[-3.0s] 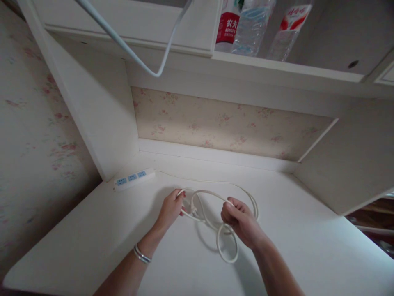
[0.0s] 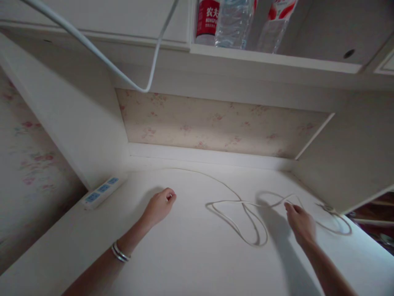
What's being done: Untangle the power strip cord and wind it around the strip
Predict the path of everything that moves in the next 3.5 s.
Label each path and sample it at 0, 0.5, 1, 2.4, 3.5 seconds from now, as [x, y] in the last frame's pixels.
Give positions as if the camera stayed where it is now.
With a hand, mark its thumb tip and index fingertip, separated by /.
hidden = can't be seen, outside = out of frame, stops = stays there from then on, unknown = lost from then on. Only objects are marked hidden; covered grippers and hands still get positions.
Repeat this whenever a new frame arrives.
white power strip with cord: [105, 190] [105, 190] [105, 190] [106, 187] [165, 202]
left hand: [175, 195]/[175, 197] [184, 212]/[179, 222] [185, 215]/[181, 225] [121, 186]/[112, 181] [169, 207]/[165, 189]
right hand: [286, 203]/[284, 211] [176, 230]/[179, 239] [178, 233]/[180, 240] [183, 216]/[186, 229] [166, 192]/[163, 187]

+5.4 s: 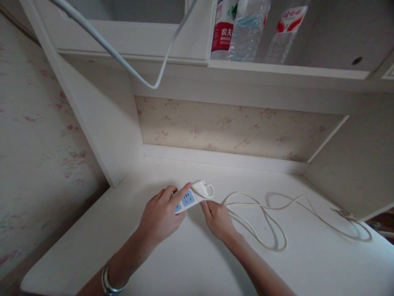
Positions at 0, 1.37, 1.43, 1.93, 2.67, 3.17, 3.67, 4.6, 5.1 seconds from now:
white power strip with cord: [188, 198] [191, 193] [191, 193] [207, 227] [191, 187] [204, 226] [203, 206] [213, 234] [201, 202]
left hand: [179, 211]/[191, 187] [184, 203]/[187, 189] [183, 202]/[187, 189] [193, 237]/[205, 223] [184, 195]/[186, 185] [191, 231]/[201, 221] [194, 216]/[199, 202] [202, 243]/[206, 229] [194, 211]/[194, 200]
right hand: [202, 201]/[203, 212] [203, 211]/[206, 221] [202, 214]/[207, 222] [208, 187]/[214, 197] [200, 212]/[202, 212] [208, 179]/[211, 182] [203, 205]/[206, 206] [203, 185]/[205, 186] [205, 224]/[206, 224]

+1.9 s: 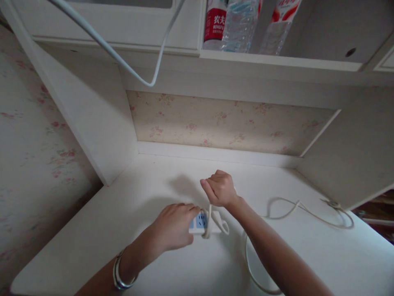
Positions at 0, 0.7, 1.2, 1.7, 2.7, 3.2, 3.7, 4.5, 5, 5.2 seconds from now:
white power strip with cord: [202, 222] [186, 183] [200, 221] [199, 202] [208, 228] [197, 197] [200, 205] [210, 207] [203, 197] [210, 217]
left hand: [188, 232]/[200, 218] [179, 191]/[181, 181] [186, 226]/[196, 216] [188, 211]/[193, 197] [197, 237]/[201, 224] [189, 206]/[189, 195] [189, 212]/[193, 203] [196, 218]/[201, 197] [195, 204]/[197, 194] [200, 216]/[204, 208]
right hand: [202, 182]/[209, 192] [195, 207]/[197, 208] [204, 175]/[206, 177] [198, 200]/[201, 201] [198, 181]/[201, 182] [201, 219]/[202, 219] [196, 231]/[203, 227] unknown

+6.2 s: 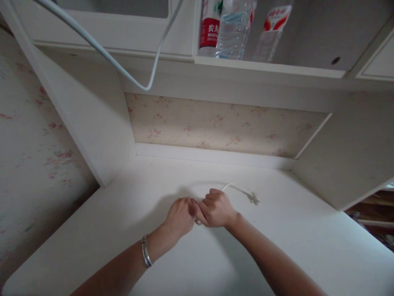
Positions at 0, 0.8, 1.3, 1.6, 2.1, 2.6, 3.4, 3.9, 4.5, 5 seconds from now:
white power strip with cord: [198, 215] [192, 185] [194, 194] [197, 210] [207, 230] [199, 202] [189, 196] [192, 197] [192, 198] [189, 202]
left hand: [192, 213]/[194, 211] [182, 196]/[181, 189] [184, 205]/[187, 196] [189, 216]/[195, 206] [187, 238]/[198, 225] [193, 219]/[190, 199] [185, 213]/[184, 198] [192, 217]/[191, 197] [188, 208]/[188, 196] [186, 202]/[187, 195]
right hand: [197, 206]/[203, 211] [203, 206]/[204, 215] [200, 212]/[205, 219] [199, 204]/[206, 209] [194, 190]/[199, 199] [196, 207]/[196, 209] [192, 208]/[189, 209] [194, 208]/[195, 201] [194, 213]/[200, 203] [193, 218]/[198, 202]

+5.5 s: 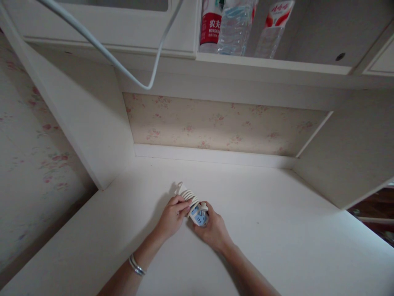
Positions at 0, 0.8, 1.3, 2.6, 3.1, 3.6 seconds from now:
white power strip with cord: [192, 204] [260, 184] [260, 185] hidden hidden [265, 186]
left hand: [189, 206]/[194, 203] [189, 214]/[192, 208] [189, 215]/[193, 213] stops
right hand: [197, 225]/[200, 206] [260, 190]/[266, 190] [260, 193]/[268, 187] unknown

